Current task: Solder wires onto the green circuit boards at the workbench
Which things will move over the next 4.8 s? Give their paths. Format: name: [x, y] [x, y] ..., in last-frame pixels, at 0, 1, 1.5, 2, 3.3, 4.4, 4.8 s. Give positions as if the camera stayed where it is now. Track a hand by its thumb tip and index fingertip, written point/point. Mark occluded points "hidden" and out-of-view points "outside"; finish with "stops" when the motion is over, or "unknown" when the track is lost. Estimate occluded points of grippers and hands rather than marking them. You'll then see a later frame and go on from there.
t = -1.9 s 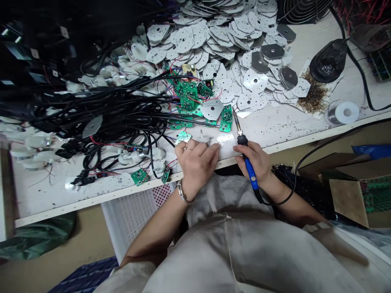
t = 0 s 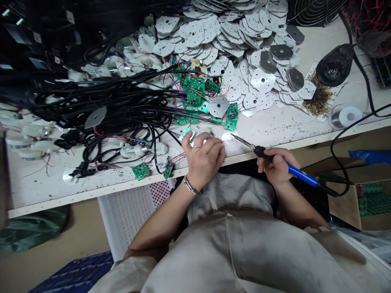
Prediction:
blue soldering iron: [281, 164] [264, 103] [277, 103] [246, 149] [245, 147] [255, 174] [253, 173]
white hexagonal LED plate: hidden [255, 103] [269, 114] [231, 145] [221, 146] stops
left hand: [222, 146]/[224, 148] [193, 160]/[194, 159] [188, 149]/[186, 143] [198, 140]/[203, 138] [205, 145]/[205, 147] [207, 150]/[207, 155] [206, 150]/[207, 155]
right hand: [275, 157]/[265, 152] [247, 105]/[259, 89] [272, 106]/[268, 90] [243, 147]/[232, 144] [231, 153]/[226, 145] [245, 166]/[236, 167] [242, 167]/[234, 168]

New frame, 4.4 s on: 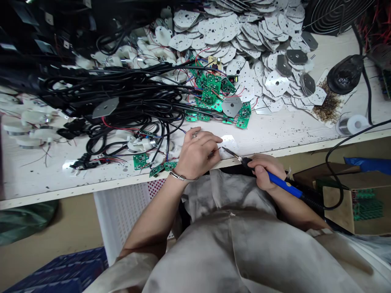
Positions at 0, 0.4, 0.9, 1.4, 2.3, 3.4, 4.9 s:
blue soldering iron: [267, 174] [265, 173] [269, 170] [270, 170] [266, 169] [252, 167] [247, 167]
small green circuit board with wires: hidden hidden hidden [186, 141] [186, 142] [193, 146] [193, 146]
small white motor with wires: hidden hidden hidden hidden hidden [56, 148] [206, 132]
left hand: [217, 149]/[217, 153] [216, 148]/[216, 153] [218, 149]/[218, 153] [218, 147]/[220, 151] [217, 148]/[219, 151] [46, 139]/[60, 137] [200, 121]/[198, 119]
right hand: [257, 166]/[248, 167] [254, 167]/[246, 168] [261, 164]/[252, 161] [260, 163]/[251, 161] [254, 161]/[246, 162] [242, 160]/[239, 160] [239, 161]/[235, 156]

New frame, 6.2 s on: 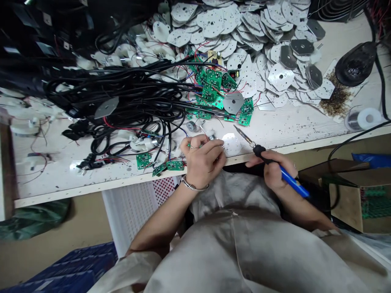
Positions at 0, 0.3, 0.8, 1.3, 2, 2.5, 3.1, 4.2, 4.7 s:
blue soldering iron: [276, 165] [279, 169] [277, 169] [279, 168] [275, 169] [279, 167] [249, 164] stops
small green circuit board with wires: [191, 146] [192, 141] [195, 140] [196, 140] [196, 140] [197, 140] [193, 144] hidden hidden
left hand: [223, 151]/[223, 153] [223, 151]/[223, 154] [223, 150]/[223, 154] [222, 150]/[222, 154] [221, 149]/[222, 153] [222, 149]/[223, 153] [169, 153]/[162, 141] [220, 154]/[218, 156] [221, 154]/[218, 154]
right hand: [268, 165]/[262, 154] [268, 163]/[258, 162] [265, 163]/[254, 162] [267, 163]/[256, 162] [263, 164]/[253, 163] [270, 160]/[258, 160] [240, 163]/[236, 154] [240, 161]/[236, 152] [240, 160]/[237, 152]

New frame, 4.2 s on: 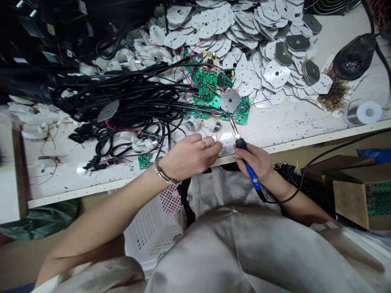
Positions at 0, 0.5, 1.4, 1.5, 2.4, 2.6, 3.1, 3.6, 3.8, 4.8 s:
blue soldering iron: [246, 160] [246, 160] [245, 163] [246, 163] [276, 167] [272, 167] [270, 166] [269, 166] [270, 165] [329, 110]
small green circuit board with wires: hidden hidden [187, 143] [187, 143] [194, 138] [195, 138] [194, 138] [194, 137] [194, 137] [191, 141]
left hand: [217, 153]/[216, 155] [219, 152]/[217, 153] [228, 156]/[229, 156] [225, 154]/[224, 154] [220, 145]/[224, 147] [221, 145]/[224, 147] [221, 144]/[223, 147] [222, 145]/[224, 147] [223, 145]/[224, 147] [218, 151]/[220, 148]
right hand: [238, 159]/[233, 150] [238, 158]/[234, 150] [232, 152]/[236, 152] [232, 151]/[235, 152] [267, 159]/[257, 156] [260, 159]/[252, 157] [258, 158]/[250, 158] [257, 159]/[249, 157] [257, 158]/[249, 157] [320, 100]/[320, 86]

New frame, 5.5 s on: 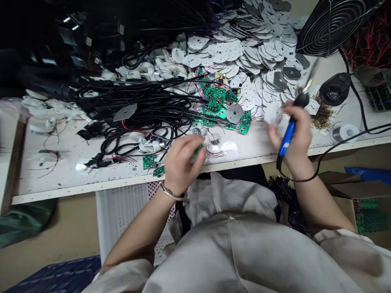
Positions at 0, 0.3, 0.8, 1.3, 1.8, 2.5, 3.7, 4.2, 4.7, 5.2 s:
blue soldering iron: [293, 120] [257, 149] [255, 144] [246, 151] [249, 157] [281, 164] [275, 163] [275, 162] [281, 162] [248, 166]
white hexagonal LED plate: [273, 115] [242, 144] [238, 147] [235, 150] [236, 150] stops
left hand: [205, 149]/[209, 139] [215, 137]/[219, 134] [215, 140]/[215, 140] [229, 150]/[227, 151] [227, 151]/[227, 153] [225, 154]/[227, 154] [225, 154]/[227, 154] [225, 153]/[227, 154] [225, 154]/[227, 154] [224, 149]/[226, 150]
right hand: [271, 125]/[282, 109] [250, 152]/[244, 141] [242, 148]/[247, 133] [242, 159]/[233, 144] [242, 161]/[236, 152] [271, 155]/[261, 158] [265, 155]/[255, 158] [266, 152]/[254, 156] [274, 153]/[262, 155] [239, 164]/[236, 154]

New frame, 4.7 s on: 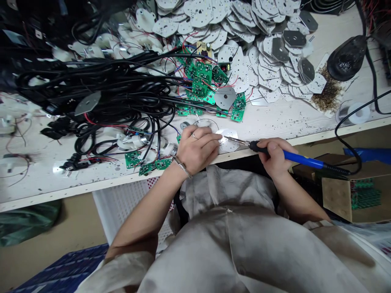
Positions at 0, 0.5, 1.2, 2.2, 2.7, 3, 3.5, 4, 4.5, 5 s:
blue soldering iron: [279, 153] [243, 159] [349, 139] [355, 143] [249, 153] [241, 150] [240, 155] [237, 151] [259, 164] [265, 152]
white hexagonal LED plate: [229, 140] [229, 140] [229, 140] [229, 140] [229, 140] [229, 140] [214, 135] [217, 135] [223, 139] [223, 139]
left hand: [217, 146]/[220, 146] [215, 140]/[218, 142] [210, 116]/[213, 119] [205, 114]/[201, 121] [199, 118]/[198, 118] [203, 130]/[203, 127] [198, 137]/[200, 136] [191, 114]/[191, 114] [212, 140]/[213, 138] [210, 140]/[212, 143]
right hand: [272, 143]/[258, 145] [233, 157]/[228, 147] [353, 119]/[342, 118] [367, 127]/[357, 125] [236, 149]/[236, 140] [231, 145]/[229, 136] [231, 149]/[228, 141] [226, 145]/[223, 138] [247, 162]/[245, 146] [252, 140]/[242, 141]

